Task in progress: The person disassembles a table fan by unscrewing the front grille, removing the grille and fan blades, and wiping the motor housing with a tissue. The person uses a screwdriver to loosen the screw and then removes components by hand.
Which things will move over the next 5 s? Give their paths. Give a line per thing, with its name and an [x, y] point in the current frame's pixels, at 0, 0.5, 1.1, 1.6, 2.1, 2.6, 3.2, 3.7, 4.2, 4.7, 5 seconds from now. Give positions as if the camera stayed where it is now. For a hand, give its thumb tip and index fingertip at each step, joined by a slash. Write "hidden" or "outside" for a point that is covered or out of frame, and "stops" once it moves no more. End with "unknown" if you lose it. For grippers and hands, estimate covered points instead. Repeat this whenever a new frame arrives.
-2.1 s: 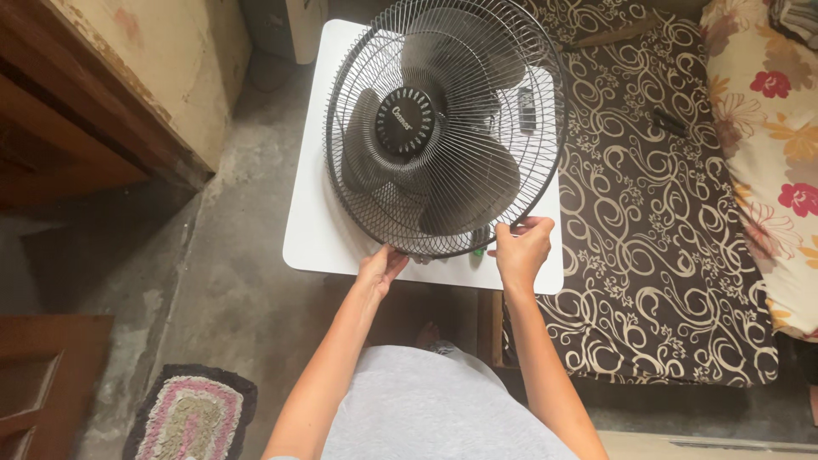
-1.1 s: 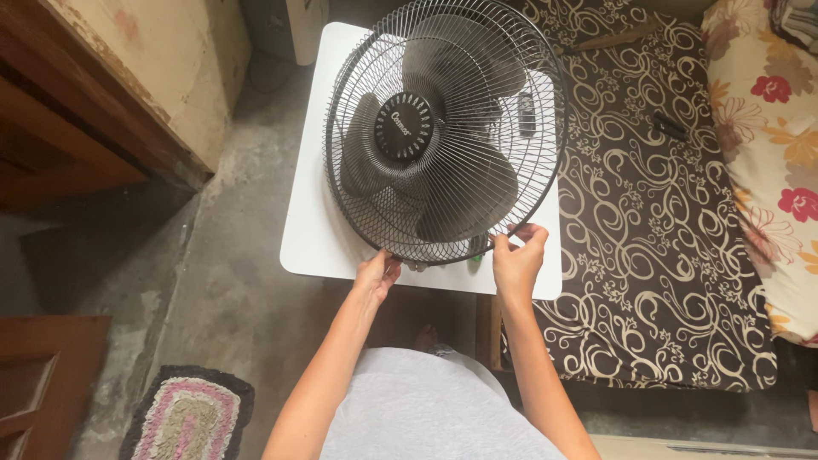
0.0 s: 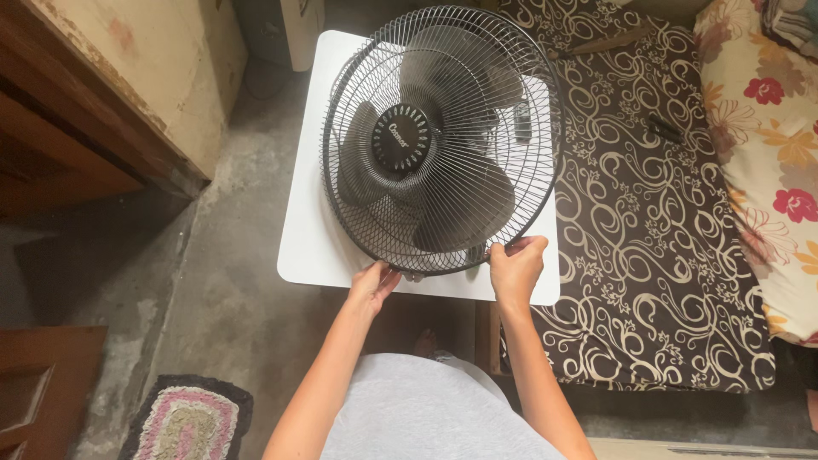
black plastic rim ring: [442, 141] [445, 142] [445, 145] [443, 162] [446, 171] [449, 177] [451, 167] [448, 159] [443, 154] stops
front wire grille with logo badge: [421, 139] [422, 142] [421, 144] [419, 159] [427, 174] [432, 188] [429, 184] [436, 170] [430, 155] [442, 145] [443, 141]
black fan body with rear grille: [437, 147] [439, 148] [438, 149] [434, 158] [436, 167] [438, 174] [438, 164] [440, 162] [439, 155] stops
left hand: [387, 256]/[391, 255] [391, 257]/[398, 260] [389, 263]/[398, 263] [312, 118]/[305, 110] [463, 13]/[476, 16] [467, 17]/[473, 27] [463, 12]/[470, 22] [533, 206]/[554, 207] [522, 248]/[527, 248] [521, 263]/[525, 265] [516, 258]/[520, 259]
right hand: [496, 245]/[519, 245] [501, 247]/[524, 244] [523, 242]/[529, 232] [537, 63]/[543, 62] [520, 45]/[531, 54] [533, 50]/[540, 72] [592, 87]/[586, 95] [428, 297]/[436, 286] [423, 284]/[430, 278] [443, 280]/[449, 282] [443, 277]/[449, 283]

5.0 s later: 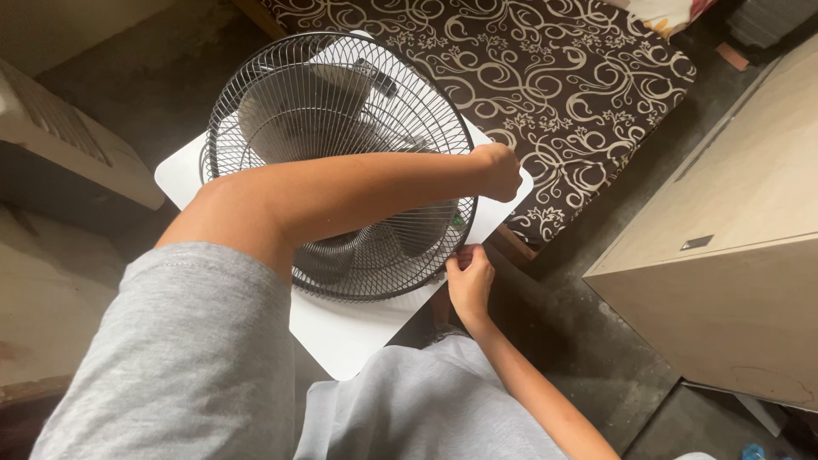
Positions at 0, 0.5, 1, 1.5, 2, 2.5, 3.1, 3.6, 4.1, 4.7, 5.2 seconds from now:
black plastic rim ring: [343, 166] [338, 167] [342, 168] [344, 172] [347, 175] [346, 176] [346, 176] [348, 177] [354, 178] [352, 177] [355, 198]
front wire grille with logo badge: [337, 153] [334, 169] [334, 170] [339, 178] [341, 200] [340, 207] [337, 207] [343, 204] stops
black fan body with rear grille: [343, 166] [339, 167] [342, 169] [345, 173] [346, 179] [345, 178] [346, 179] [348, 180] stops
left hand: [483, 186]/[486, 184] [479, 179]/[480, 180] [481, 178]/[478, 176] [497, 205]/[486, 187] [490, 178]/[488, 171] [460, 153]/[475, 147] [475, 143]/[473, 137] [487, 156]/[478, 149] [485, 138]/[479, 137] [456, 140]/[455, 98] [456, 145]/[454, 108]
right hand: [451, 254]/[459, 253] [449, 253]/[458, 249] [452, 255]/[458, 243] [478, 193]/[470, 184] [480, 195]/[467, 193] [467, 200]/[472, 197] [467, 195]/[478, 193] [469, 173]/[474, 162] [467, 169]/[476, 170] [463, 144]/[476, 144] [458, 160]/[469, 161]

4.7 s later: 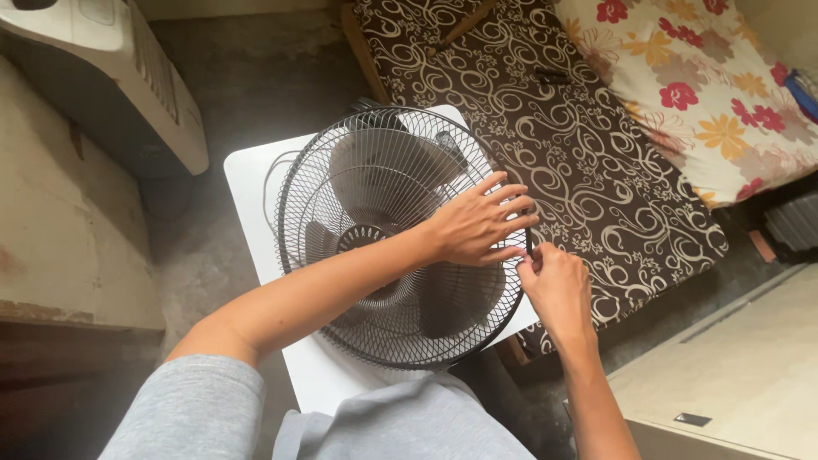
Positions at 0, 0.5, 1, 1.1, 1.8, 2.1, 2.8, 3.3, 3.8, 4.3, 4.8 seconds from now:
black plastic rim ring: [404, 238] [399, 258] [401, 250] [402, 247] [409, 206] [447, 169] [471, 56] [489, 70] [522, 55] [483, 52] [537, 34]
left hand: [521, 253]/[533, 216] [519, 256]/[528, 223] [272, 206]/[268, 207] [276, 205]/[273, 209] [232, 213]/[271, 208] [231, 211]/[262, 203] [415, 145]/[354, 118] [484, 114]/[477, 109] [453, 104]/[447, 99] [418, 127]/[418, 120] [502, 114]/[506, 110]
right hand: [524, 257]/[534, 260] [516, 272]/[525, 276] [523, 259]/[526, 246] [521, 255]/[525, 240] [547, 221]/[546, 195] [592, 205]/[569, 224] [580, 121]/[561, 131] [553, 129]/[520, 144] [460, 287]/[460, 267] [475, 251]/[471, 242] [563, 125]/[559, 136]

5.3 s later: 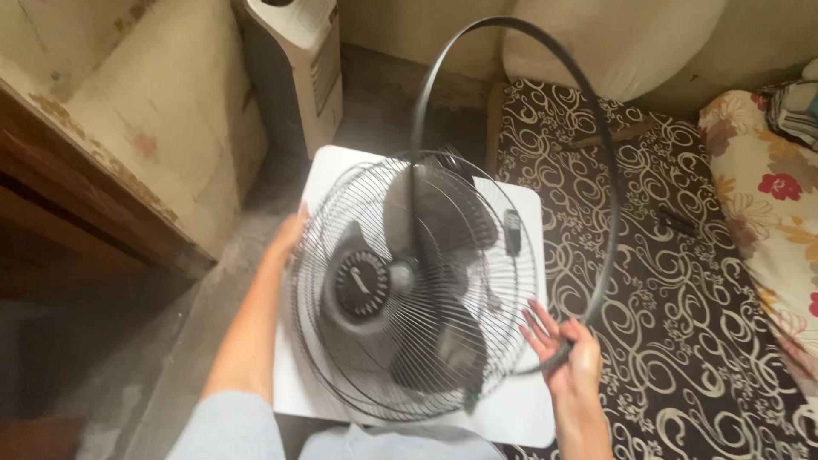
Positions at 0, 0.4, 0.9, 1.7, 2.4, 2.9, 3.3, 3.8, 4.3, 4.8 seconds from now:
black plastic rim ring: [514, 195] [478, 214] [403, 213] [554, 209] [513, 203] [493, 206] [476, 218] [468, 230] stops
front wire grille with logo badge: [381, 286] [384, 284] [360, 303] [320, 299] [316, 300] [320, 304] [328, 315] [319, 325] stops
black fan body with rear grille: [419, 273] [422, 277] [386, 280] [341, 285] [336, 291] [337, 294] [342, 300] [335, 305] [337, 300] [341, 296]
left hand: [315, 190]/[322, 220] [307, 197]/[328, 227] [248, 233]/[277, 255] [217, 232]/[250, 251] [213, 237]/[245, 253] [212, 240]/[255, 269] [206, 266]/[248, 293] [193, 280]/[240, 306] [189, 286]/[231, 305] [188, 283]/[234, 312]
right hand: [573, 321]/[572, 338] [561, 323]/[546, 335] [540, 298]/[512, 296] [588, 277]/[579, 275] [533, 268]/[523, 265] [554, 263]/[540, 272] [528, 269]/[530, 281] [507, 294]/[519, 308] [506, 283]/[522, 304] [520, 281]/[508, 280]

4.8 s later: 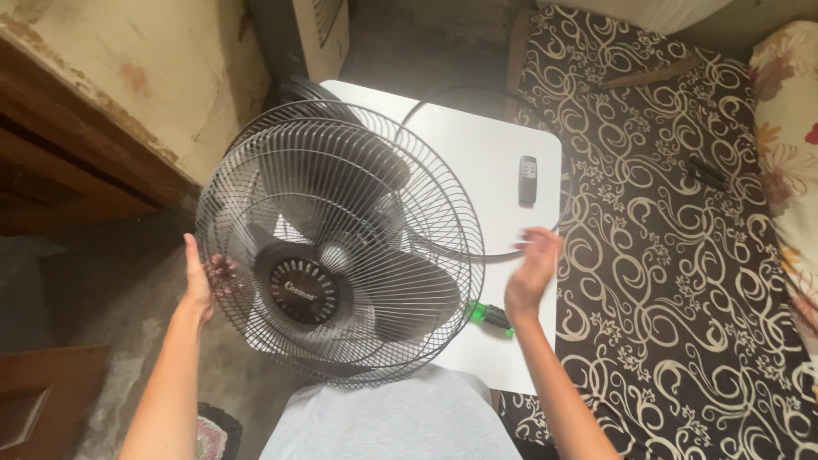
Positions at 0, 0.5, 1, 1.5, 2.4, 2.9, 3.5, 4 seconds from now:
front wire grille with logo badge: [320, 271] [336, 261] [320, 279] [324, 285] [545, 67] [645, 71] [527, 137] [501, 157]
left hand: [183, 227]/[235, 257] [187, 230]/[238, 255] [190, 230]/[243, 256] [186, 227]/[248, 254] [229, 229]/[239, 260] [215, 226]/[245, 255] [226, 246]/[249, 250] [234, 254]/[241, 240]
right hand: [531, 236]/[518, 234] [382, 280]/[435, 237] [398, 265]/[433, 259] [458, 208]/[460, 250] [739, 196]/[689, 224] [716, 214]/[680, 223] [622, 209]/[598, 217] [584, 215]/[569, 221]

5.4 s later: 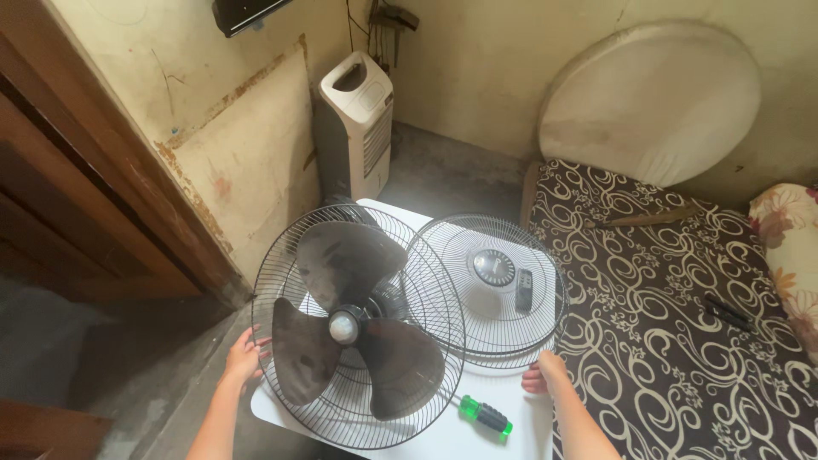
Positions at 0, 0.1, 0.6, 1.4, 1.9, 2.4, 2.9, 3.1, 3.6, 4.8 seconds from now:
left hand: [260, 341]/[263, 316] [261, 340]/[265, 316] [265, 331]/[276, 318] [327, 322]/[332, 308] [337, 330]/[345, 309] [342, 330]/[349, 305] stops
right hand: [537, 353]/[525, 362] [536, 352]/[526, 363] [545, 308]/[565, 309] [336, 338]/[343, 314] [335, 339]/[353, 320] [334, 329]/[352, 324] [349, 340]/[343, 314] [356, 338]/[349, 317] [354, 343]/[346, 319] [351, 341]/[363, 322]

